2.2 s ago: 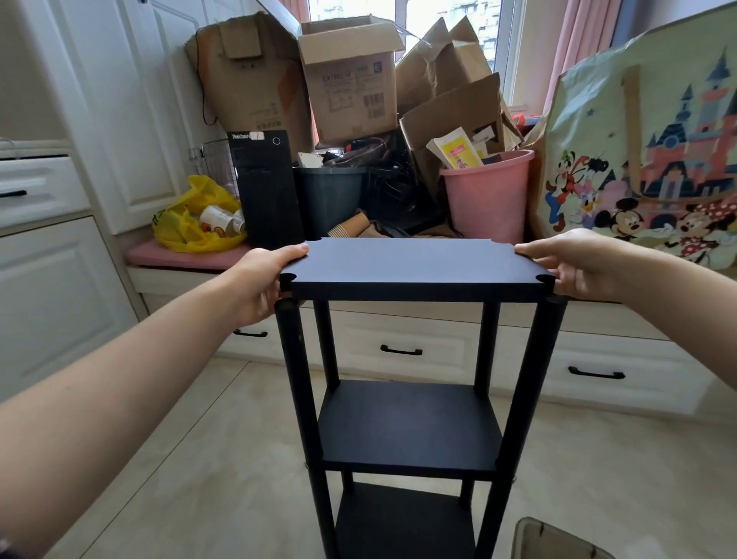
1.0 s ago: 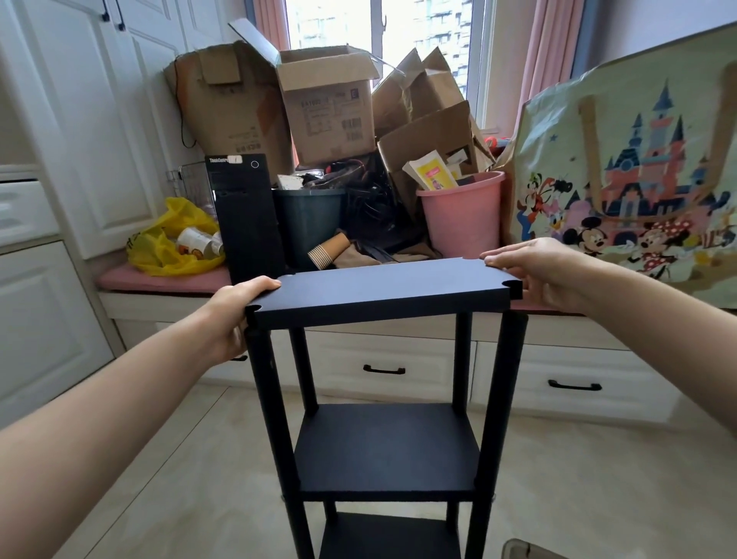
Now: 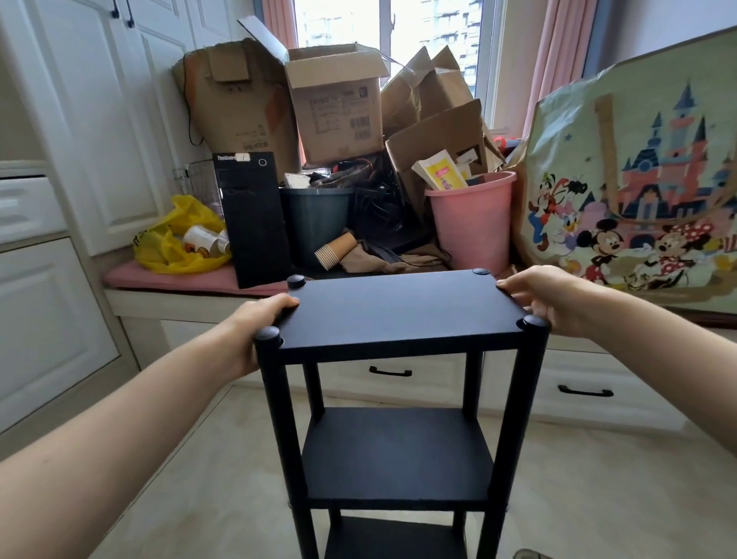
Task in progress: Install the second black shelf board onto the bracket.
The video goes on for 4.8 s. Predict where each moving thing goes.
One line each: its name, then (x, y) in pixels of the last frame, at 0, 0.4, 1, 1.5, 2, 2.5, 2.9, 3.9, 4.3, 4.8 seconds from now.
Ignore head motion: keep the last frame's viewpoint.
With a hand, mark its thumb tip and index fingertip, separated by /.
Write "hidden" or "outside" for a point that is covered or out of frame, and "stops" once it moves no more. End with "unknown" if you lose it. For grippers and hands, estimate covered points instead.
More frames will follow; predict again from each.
black shelf board: (397, 309) (399, 319) (396, 341) (398, 341) (391, 336) (380, 338) (371, 342) (351, 338) (349, 346) (346, 347)
black shelf rack frame: (397, 455) (397, 455) (397, 455) (397, 455) (392, 453) (390, 460) (380, 464) (360, 465) (365, 481) (362, 479)
left hand: (301, 298)/(304, 312) (302, 304)/(303, 319) (304, 325)/(309, 342) (292, 340)/(306, 351) (238, 362)/(245, 377) (370, 359)/(380, 363) (359, 356)/(366, 350) (334, 349)/(347, 344) (316, 346)/(327, 354) (303, 339)/(312, 368)
right hand: (499, 291)/(495, 295) (497, 303)/(493, 311) (495, 323)/(486, 337) (516, 350)/(511, 357) (514, 361)/(503, 360) (483, 366)/(493, 346) (462, 359)/(438, 378) (451, 344)/(436, 344) (434, 379)/(418, 337) (423, 384)/(410, 360)

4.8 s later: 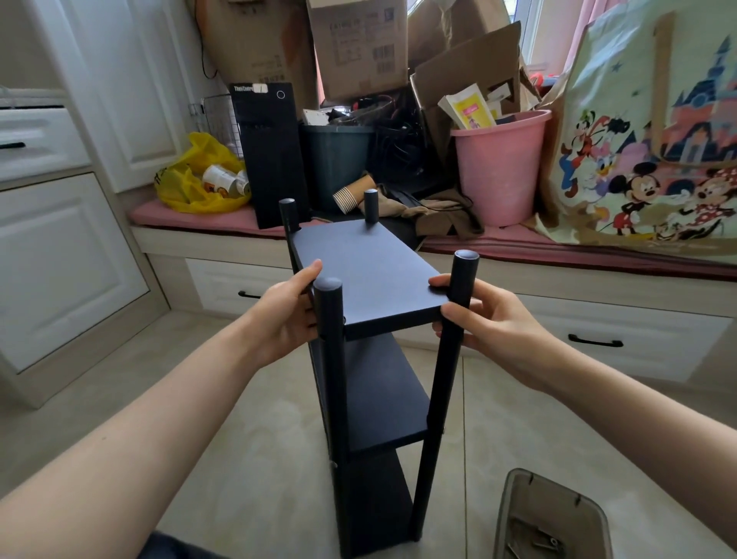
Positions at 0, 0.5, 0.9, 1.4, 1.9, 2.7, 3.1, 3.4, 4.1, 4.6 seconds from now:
black shelf board: (368, 271) (373, 247) (376, 254) (385, 256) (385, 251) (383, 244) (383, 245) (383, 249) (384, 254) (388, 263)
black shelf rack frame: (378, 392) (370, 361) (372, 368) (383, 371) stops
translucent gray plastic container: (553, 523) (553, 523) (553, 523) (553, 523) (553, 523) (553, 523) (553, 523) (553, 523) (553, 523) (544, 538)
left hand: (327, 263)/(336, 289) (293, 262)/(323, 282) (369, 306)/(374, 321) (382, 275)/(394, 272) (384, 275)/(395, 269) (383, 263)/(399, 258) (382, 269)/(391, 262) (380, 273)/(393, 265) (385, 274)/(393, 272) (384, 277)/(385, 288)
right hand: (441, 306)/(429, 285) (408, 287)/(412, 268) (399, 292)/(406, 277) (403, 300)/(407, 277) (412, 308)/(426, 261) (415, 312)/(433, 273) (415, 313)/(431, 279) (413, 314)/(430, 283) (501, 491)/(510, 500) (481, 556)/(495, 535)

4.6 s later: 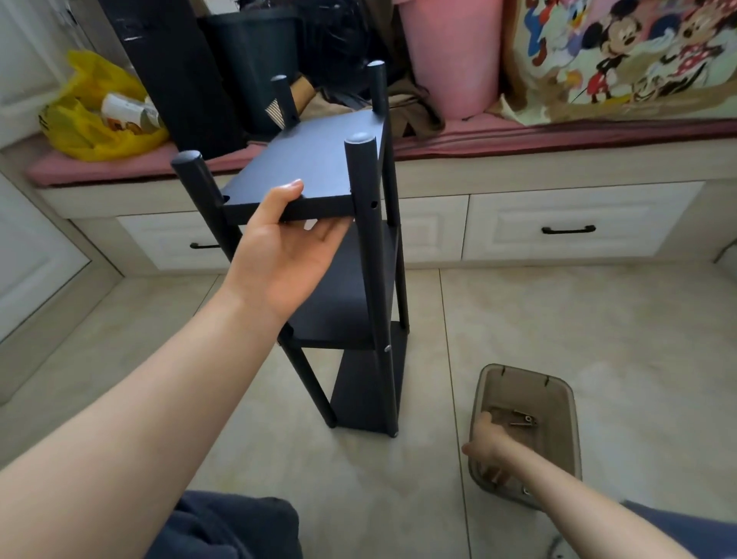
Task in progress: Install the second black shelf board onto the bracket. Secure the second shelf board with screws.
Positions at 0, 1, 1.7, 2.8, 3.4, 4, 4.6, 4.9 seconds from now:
black shelf board: (311, 164) (308, 170) (308, 168) (300, 153) (301, 141) (300, 146) stops
translucent gray plastic container: (525, 436) (433, 429) stops
silver screw: hidden hidden hidden (400, 202) (381, 203) (384, 209) (382, 211) (378, 208)
left hand: (313, 185)/(312, 196) (313, 190)/(312, 197) (316, 190)/(320, 191) (312, 185)/(322, 176) (305, 171)/(324, 163) (310, 180)/(324, 169) (312, 184)/(324, 175) (312, 182)/(328, 176)
right hand: (470, 447)/(482, 427) (426, 486)/(425, 477) (433, 459)/(429, 463) (407, 224)/(421, 214) (381, 224)/(396, 218) (386, 227)/(401, 221) (386, 230)/(397, 222) (376, 221)/(389, 215)

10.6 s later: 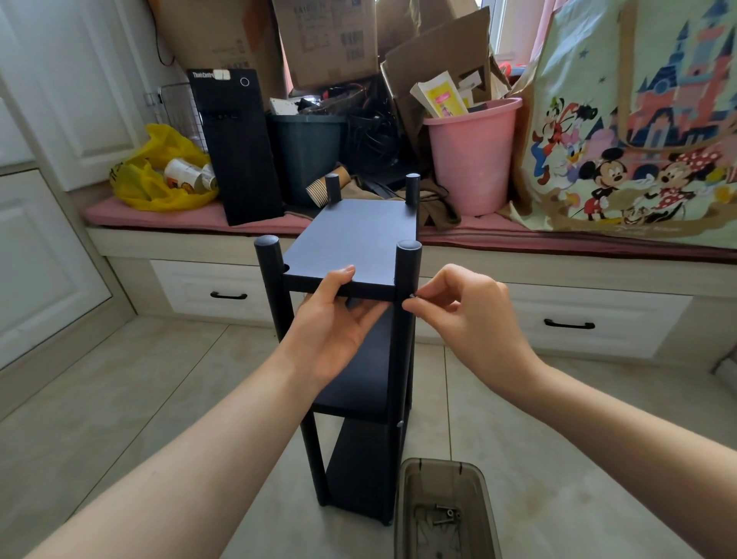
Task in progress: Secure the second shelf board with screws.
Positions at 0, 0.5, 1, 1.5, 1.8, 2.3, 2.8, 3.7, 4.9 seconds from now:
black shelf board: (355, 241) (354, 242) (360, 247) (365, 244) (363, 243) (362, 242) (363, 229) (364, 239) (371, 253)
left hand: (358, 266)/(362, 258) (357, 268)/(365, 259) (374, 283)/(361, 318) (419, 300)/(414, 263) (423, 293)/(414, 272) (421, 295)/(416, 260) (422, 295)/(418, 262) (421, 293)/(422, 269) (417, 291)/(415, 280)
right hand: (404, 303)/(418, 302) (398, 297)/(398, 250) (402, 299)/(390, 267) (405, 296)/(389, 267) (415, 256)/(398, 261) (392, 260)/(380, 264) (392, 254)/(371, 256) (393, 257)/(376, 262) (434, 467)/(431, 479)

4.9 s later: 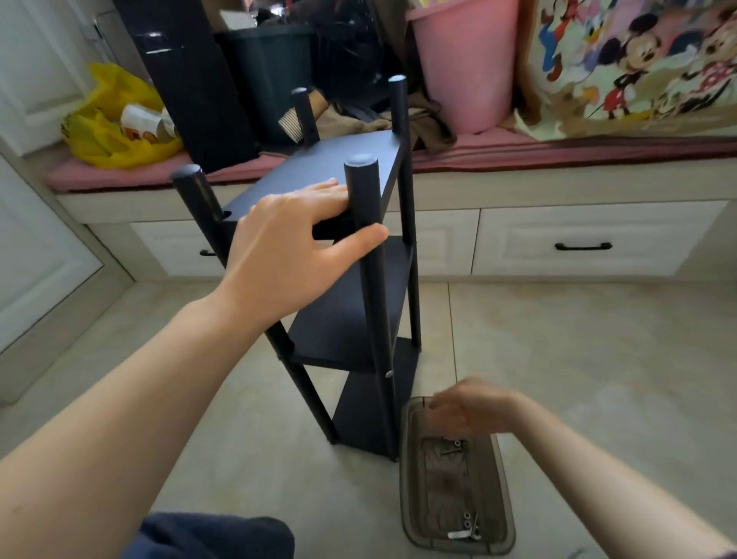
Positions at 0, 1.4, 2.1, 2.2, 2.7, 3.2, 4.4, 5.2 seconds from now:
black shelf board: (319, 175) (333, 183) (326, 179) (321, 175) (303, 172) (224, 166) (113, 360) (204, 427)
black shelf rack frame: (348, 313) (348, 313) (348, 313) (348, 313) (345, 325) (312, 305) (288, 350) (340, 382)
small metal nut: hidden hidden hidden hidden (401, 346) (344, 287) (223, 348) (277, 413)
left hand: (380, 218)/(381, 206) (390, 216)/(385, 201) (387, 218)/(381, 212) (386, 218)/(384, 211) (379, 224)/(379, 207) (293, 195)/(299, 197) (113, 389)/(118, 375) (207, 485)/(198, 465)
right hand: (433, 407)/(431, 419) (450, 457)/(446, 445) (453, 463)/(447, 458) (447, 464)/(441, 463) (399, 343)/(397, 345) (340, 286)/(335, 296) (218, 349)/(226, 350) (272, 416)/(280, 415)

